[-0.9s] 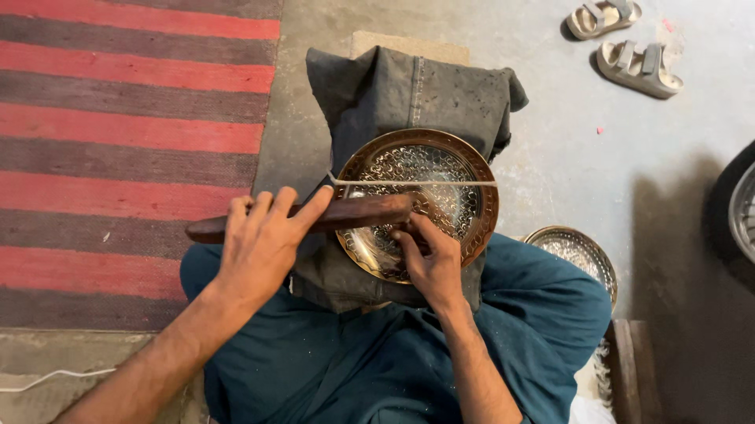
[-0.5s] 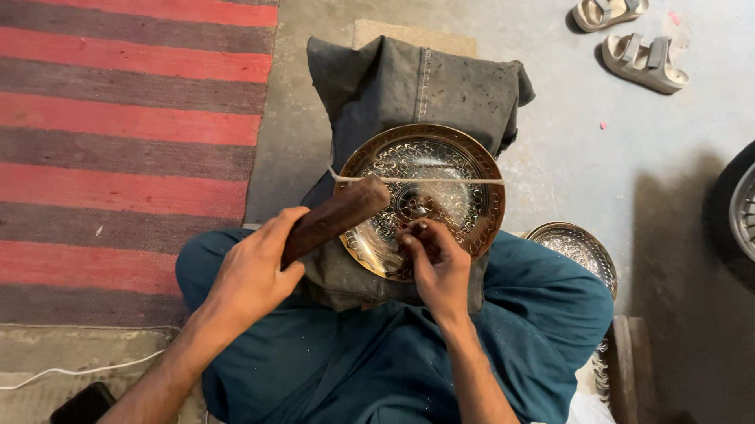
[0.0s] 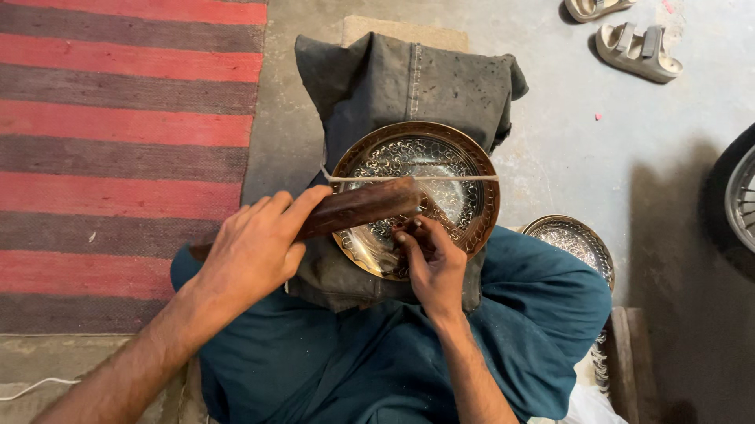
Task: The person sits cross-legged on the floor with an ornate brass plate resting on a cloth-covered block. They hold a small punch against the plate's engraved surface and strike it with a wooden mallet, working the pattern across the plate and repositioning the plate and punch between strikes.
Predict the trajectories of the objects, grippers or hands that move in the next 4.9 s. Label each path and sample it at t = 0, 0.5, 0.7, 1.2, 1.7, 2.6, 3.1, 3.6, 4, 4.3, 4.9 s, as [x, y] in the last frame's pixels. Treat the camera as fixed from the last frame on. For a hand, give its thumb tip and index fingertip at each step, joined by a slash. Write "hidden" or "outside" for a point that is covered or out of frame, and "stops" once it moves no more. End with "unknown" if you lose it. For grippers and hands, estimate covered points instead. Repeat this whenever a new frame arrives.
dark wooden mallet stick: [309, 221] [298, 211] [307, 210] [325, 208] [303, 209] [323, 201] [306, 204] [319, 227] [313, 217] [311, 200] [316, 214]
left hand: [296, 243]/[323, 182] [296, 215]/[339, 171] [294, 227]/[326, 172] [309, 227]/[343, 170] [303, 214]/[343, 178] [298, 209]/[338, 172] [307, 214]/[340, 166] [306, 251]/[331, 195] [301, 235]/[336, 179] [314, 201]/[365, 170] [305, 235]/[342, 176]

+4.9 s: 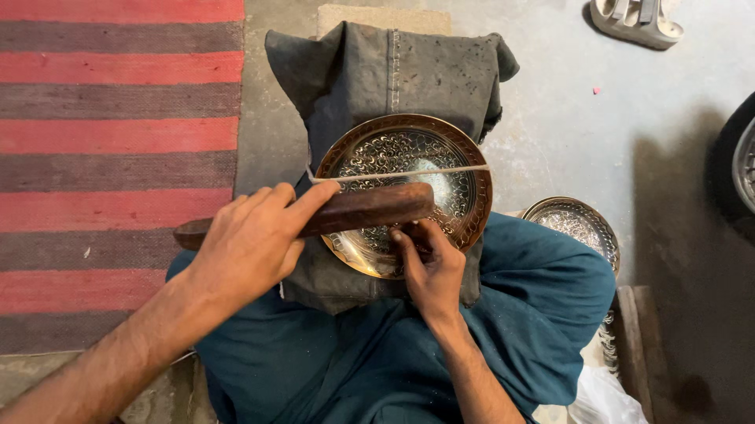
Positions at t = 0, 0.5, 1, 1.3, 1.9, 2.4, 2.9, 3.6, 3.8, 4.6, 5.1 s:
dark wooden mallet stick: [306, 217] [299, 217] [298, 213] [322, 204] [308, 201] [302, 229] [297, 238] [301, 221] [305, 216] [296, 214] [285, 219]
small metal punch: [412, 227] [410, 227] [409, 227] [409, 226] [407, 225] [411, 222] [397, 223] stops
left hand: [296, 238]/[330, 176] [299, 229]/[335, 173] [294, 218]/[327, 177] [298, 223]/[327, 173] [296, 210]/[329, 167] [289, 264]/[292, 203] [286, 273]/[288, 213] [280, 243]/[313, 181] [281, 238]/[312, 180] [282, 230]/[312, 178] [282, 230]/[306, 178]
right hand: [399, 234]/[407, 215] [398, 234]/[405, 221] [398, 234]/[405, 216] [398, 234]/[405, 214] [398, 235]/[405, 217] [401, 232]/[401, 213] [393, 234]/[395, 212] [386, 231]/[391, 213] [387, 231]/[391, 213] [389, 234]/[390, 218] [389, 234]/[388, 220]

